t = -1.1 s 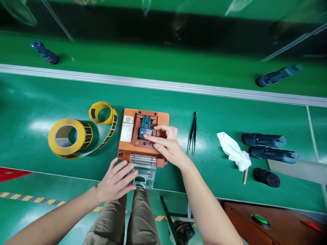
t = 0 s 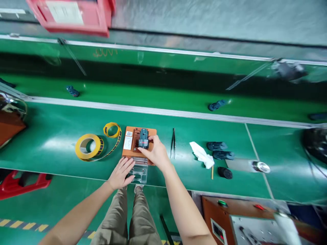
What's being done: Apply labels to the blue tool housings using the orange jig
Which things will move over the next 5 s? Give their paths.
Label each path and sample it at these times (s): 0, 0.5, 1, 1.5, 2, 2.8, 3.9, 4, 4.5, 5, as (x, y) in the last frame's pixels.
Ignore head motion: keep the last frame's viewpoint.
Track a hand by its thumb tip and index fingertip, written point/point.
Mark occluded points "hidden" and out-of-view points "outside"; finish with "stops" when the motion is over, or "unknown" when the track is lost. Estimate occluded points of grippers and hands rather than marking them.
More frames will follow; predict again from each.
blue tool housing: (144, 138) (218, 228) hidden hidden hidden hidden hidden hidden hidden hidden
clear hinged jig cover: (139, 173) (148, 190) stops
left hand: (131, 174)/(135, 163) (207, 206)/(196, 176) unknown
right hand: (139, 149)/(147, 140) outside/(223, 220) unknown

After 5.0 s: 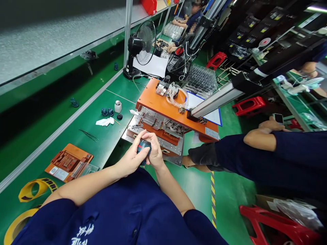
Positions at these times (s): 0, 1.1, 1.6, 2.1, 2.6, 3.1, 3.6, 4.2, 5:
blue tool housing: (144, 150) (137, 137) (149, 137) (155, 143) (160, 145) (162, 144) (156, 143) (155, 143) (171, 132)
blue tool housing: hidden hidden hidden hidden hidden hidden hidden (173, 130) (188, 155)
left hand: (149, 149)/(149, 133) (141, 134)/(140, 127) (145, 137)/(146, 127) (157, 151)/(154, 133) (160, 153)/(158, 137) (157, 148)/(159, 139) (160, 149)/(158, 138) (158, 148)/(155, 142) (174, 134)/(171, 131)
right hand: (153, 138)/(142, 138) (139, 148)/(145, 143) (144, 149)/(157, 142) (162, 145)/(161, 133) (164, 147)/(164, 139) (157, 143)/(165, 133) (165, 139)/(161, 136) (175, 134)/(175, 129) (189, 157)/(189, 157)

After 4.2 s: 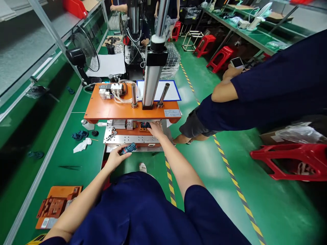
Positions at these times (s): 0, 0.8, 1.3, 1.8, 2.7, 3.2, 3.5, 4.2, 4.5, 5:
blue tool housing: (128, 149) (146, 128) hidden hidden hidden hidden hidden hidden hidden hidden
blue tool housing: (146, 125) (171, 140) (169, 139) (120, 178) outside outside stops
blue tool housing: (36, 154) (36, 154) (36, 154) (36, 154) (36, 154) (36, 154) (8, 179) (31, 228) (45, 225) (49, 214)
left hand: (131, 153)/(129, 147) (149, 128)/(146, 126) (109, 131)/(108, 132) (120, 166)/(117, 160) outside (14, 197)/(3, 202) (26, 166)/(28, 167) (37, 221)/(50, 209) (50, 238)/(66, 220) (64, 235)/(70, 227)
right hand: (148, 128)/(148, 122) (170, 143)/(172, 143) (170, 137)/(168, 140) unknown

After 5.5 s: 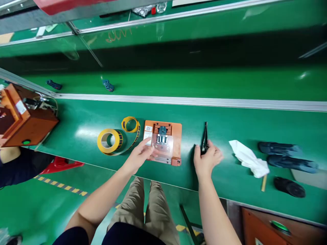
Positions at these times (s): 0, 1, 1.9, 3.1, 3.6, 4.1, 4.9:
black metal tweezers: (204, 138) (206, 141) (168, 123) (186, 126) (186, 127) (188, 127) (212, 135)
left hand: (152, 147)/(151, 141) (139, 113)/(140, 108) (135, 134)/(134, 136) (156, 156)/(158, 147) (161, 163)/(164, 155) (161, 161)/(164, 149) (166, 154)/(162, 135)
right hand: (198, 145)/(208, 140) (204, 149)/(206, 147) (155, 128)/(159, 125) (173, 131)/(176, 130) (173, 132)/(176, 132) (173, 133)/(177, 132) (199, 140)/(200, 136)

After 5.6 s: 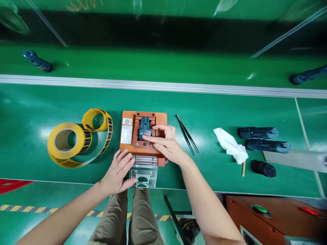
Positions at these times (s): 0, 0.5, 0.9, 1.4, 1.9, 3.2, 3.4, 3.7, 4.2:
clear hinged jig cover: (144, 174) (143, 175) (142, 175) (147, 200) stops
left hand: (134, 177)/(133, 161) (134, 176)/(134, 160) (132, 174)/(133, 160) (128, 208)/(130, 173) unknown
right hand: (154, 145)/(143, 139) (150, 138)/(141, 135) (139, 141)/(148, 128) outside unknown

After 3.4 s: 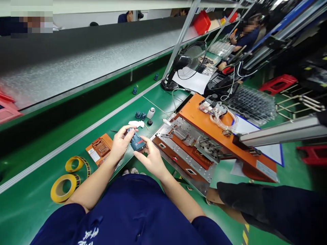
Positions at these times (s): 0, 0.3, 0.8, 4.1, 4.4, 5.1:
blue tool housing: (136, 140) (139, 141) (146, 147) hidden (182, 166) (185, 170)
left hand: (134, 129)/(136, 127) (141, 146)/(138, 131) (145, 138)/(148, 134) unknown
right hand: (134, 152)/(138, 137) (135, 153)/(142, 140) (140, 158)/(148, 151) unknown

